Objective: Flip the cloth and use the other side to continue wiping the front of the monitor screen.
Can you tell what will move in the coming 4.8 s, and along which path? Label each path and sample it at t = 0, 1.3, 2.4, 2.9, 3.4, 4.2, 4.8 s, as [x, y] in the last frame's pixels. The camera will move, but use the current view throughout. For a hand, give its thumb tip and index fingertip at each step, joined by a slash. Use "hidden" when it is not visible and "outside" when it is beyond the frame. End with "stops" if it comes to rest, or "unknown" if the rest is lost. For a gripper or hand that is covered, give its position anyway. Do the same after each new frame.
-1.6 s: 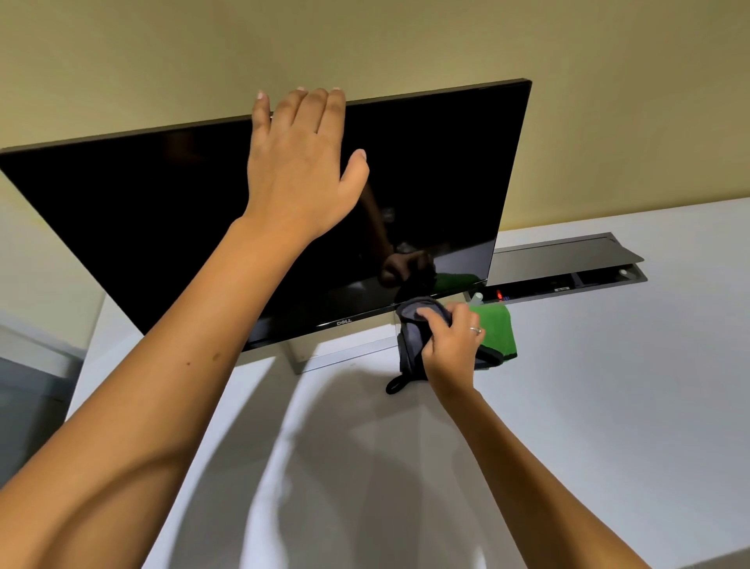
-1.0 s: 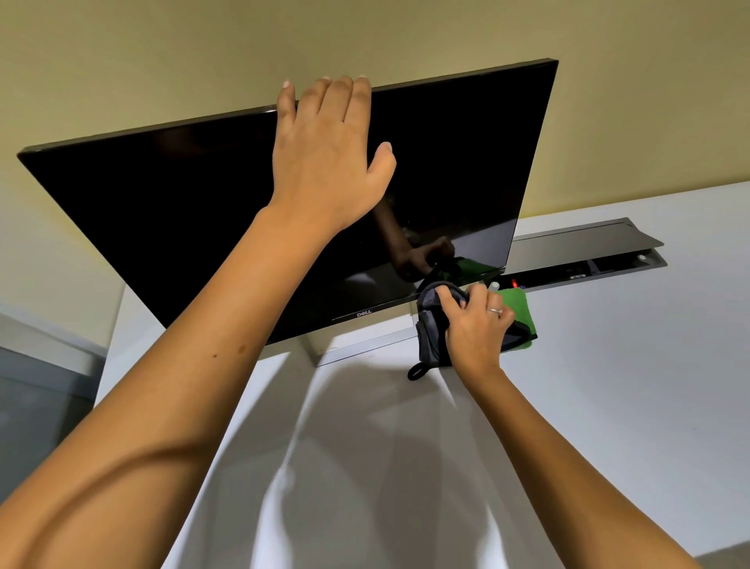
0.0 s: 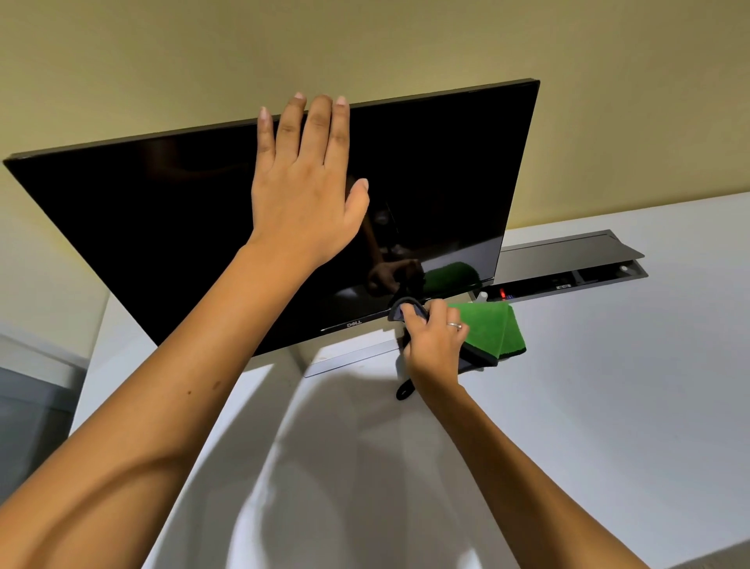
green and grey microfiber cloth: [471, 333] [450, 338] [456, 340] [477, 341] [452, 347] [490, 337] [466, 331]
right hand: [426, 332]/[411, 313] [377, 345]/[370, 337] [405, 350]/[394, 320] [442, 326]/[451, 297] [394, 348]/[391, 311] [480, 279]/[492, 275] [476, 289]/[478, 275]

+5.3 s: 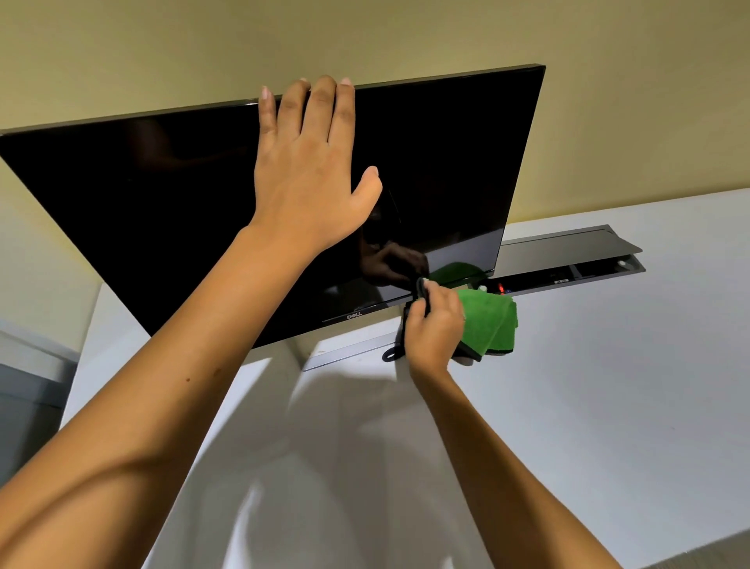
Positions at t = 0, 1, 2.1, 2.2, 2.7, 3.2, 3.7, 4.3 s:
green and grey microfiber cloth: [468, 323] [452, 358] [419, 369] [417, 368] [426, 364] [430, 368] [410, 369] [410, 371]
left hand: [368, 163]/[335, 81] [367, 167]/[336, 85] [368, 166]/[337, 83] [369, 167]/[338, 85] [370, 169]/[339, 85] [362, 165]/[337, 84] [280, 167]/[253, 87] [288, 170]/[255, 95]
right hand: [424, 301]/[426, 282] [400, 324]/[398, 310] [407, 331]/[400, 320] [407, 328]/[400, 322] [381, 325]/[372, 311] [371, 332]/[369, 319] [412, 331]/[410, 315] [337, 332]/[335, 324]

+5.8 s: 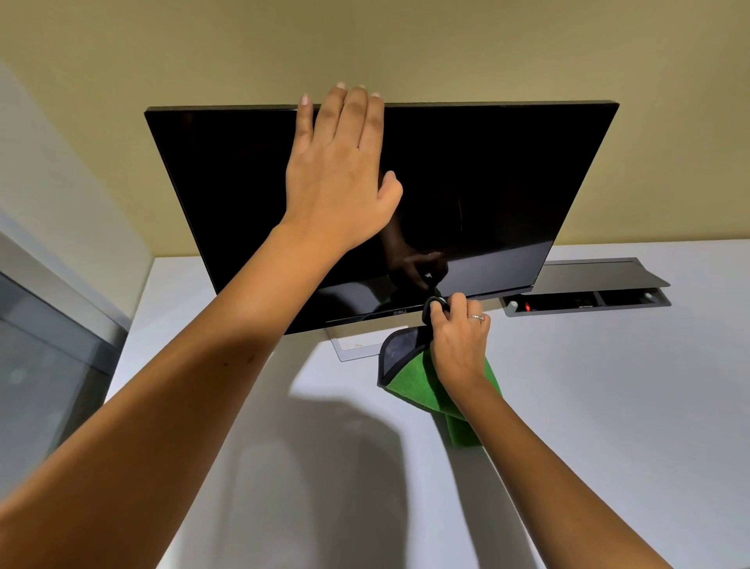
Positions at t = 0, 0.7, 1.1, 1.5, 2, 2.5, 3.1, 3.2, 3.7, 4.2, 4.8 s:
left hand: [385, 171]/[365, 97] [386, 166]/[366, 90] [385, 168]/[364, 94] [387, 169]/[365, 96] [386, 169]/[364, 95] [384, 169]/[364, 95] [386, 168]/[366, 95] [386, 167]/[367, 94] [385, 167]/[366, 94] [382, 165]/[366, 95] [365, 163]/[353, 94]
right hand: [448, 332]/[444, 311] [430, 328]/[413, 314] [458, 331]/[449, 314] [423, 326]/[411, 316] [428, 337]/[410, 315] [421, 336]/[407, 314] [396, 328]/[381, 319] [405, 326]/[390, 316] [380, 336]/[374, 323] [385, 332]/[379, 314] [405, 332]/[398, 317]

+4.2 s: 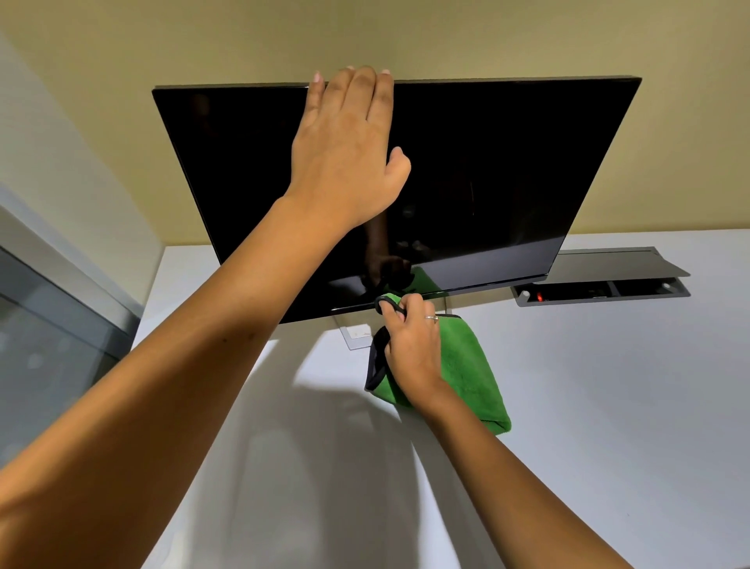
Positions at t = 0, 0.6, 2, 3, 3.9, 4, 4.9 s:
green and grey microfiber cloth: [446, 366] [437, 369] [415, 373] [403, 372] [352, 368] [336, 372] [321, 376]
left hand: [392, 146]/[376, 73] [375, 144]/[362, 72] [349, 145]/[340, 75] [195, 260]/[216, 248] [184, 272]/[231, 277] [184, 273]/[232, 280] [190, 284]/[236, 290]
right hand: [394, 320]/[388, 302] [414, 320]/[407, 305] [358, 341]/[347, 318] [364, 315]/[372, 295] [282, 335]/[285, 314] [255, 335]/[256, 319] [247, 331]/[247, 327]

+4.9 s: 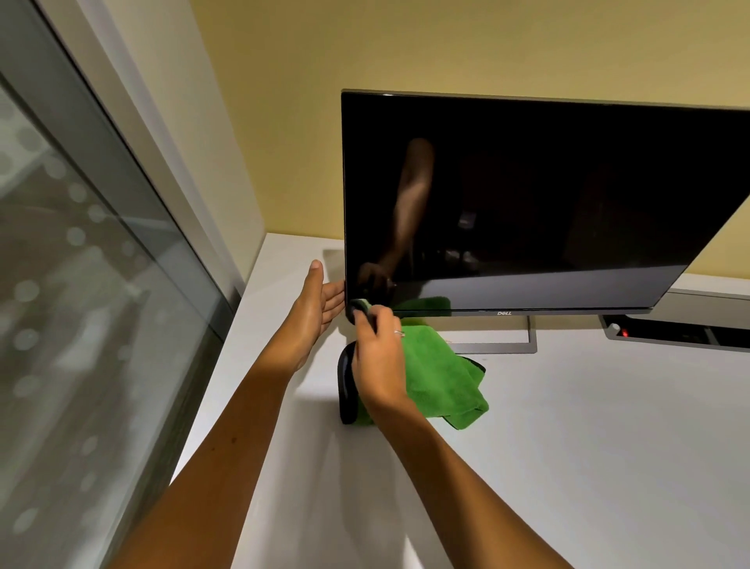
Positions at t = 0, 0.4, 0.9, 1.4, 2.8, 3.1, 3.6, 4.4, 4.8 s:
green and grey microfiber cloth: [417, 373] [417, 376] [387, 388] [421, 394] [437, 392] [422, 394] [418, 388] [419, 395] [493, 404]
left hand: [317, 267]/[345, 279] [334, 326]/[347, 330] [345, 406]/[293, 366] [444, 430]/[421, 336] [398, 327]/[379, 296] [413, 195]/[382, 132] [476, 122]/[444, 74] [500, 147]/[480, 82] [502, 145]/[479, 84]
right hand: [355, 318]/[353, 315] [357, 365]/[346, 354] [441, 387]/[453, 381] [420, 348]/[435, 343] [438, 346]/[425, 320] [411, 349]/[425, 327] [420, 337]/[425, 314] [426, 357]/[430, 344] [510, 362]/[517, 336]

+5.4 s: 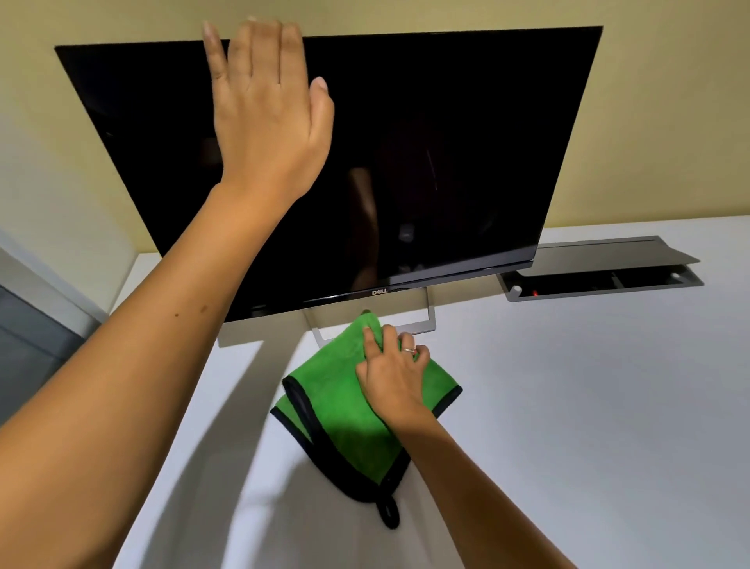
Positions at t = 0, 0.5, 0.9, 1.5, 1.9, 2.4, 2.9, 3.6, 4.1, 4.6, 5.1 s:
green and grey microfiber cloth: [361, 411] [429, 380] [427, 353] [432, 388] [427, 349] [416, 383] [368, 421] [468, 416] [549, 432] [460, 345] [478, 348]
left hand: [320, 79]/[288, 27] [387, 77]/[359, 26] [388, 77]/[361, 12] [386, 81]/[360, 16] [384, 84]/[361, 19] [383, 85]/[358, 25] [372, 90]/[356, 35] [363, 85]/[355, 53] [374, 86]/[358, 56] [378, 78]/[359, 44] [375, 87]/[361, 41]
right hand: [374, 360]/[377, 327] [441, 332]/[445, 305] [416, 298]/[428, 314] [435, 334]/[431, 309] [433, 298]/[431, 317] [417, 338]/[409, 306] [379, 364]/[363, 327] [537, 385]/[510, 339] [589, 383]/[566, 357] [470, 336]/[426, 294] [490, 309]/[453, 263]

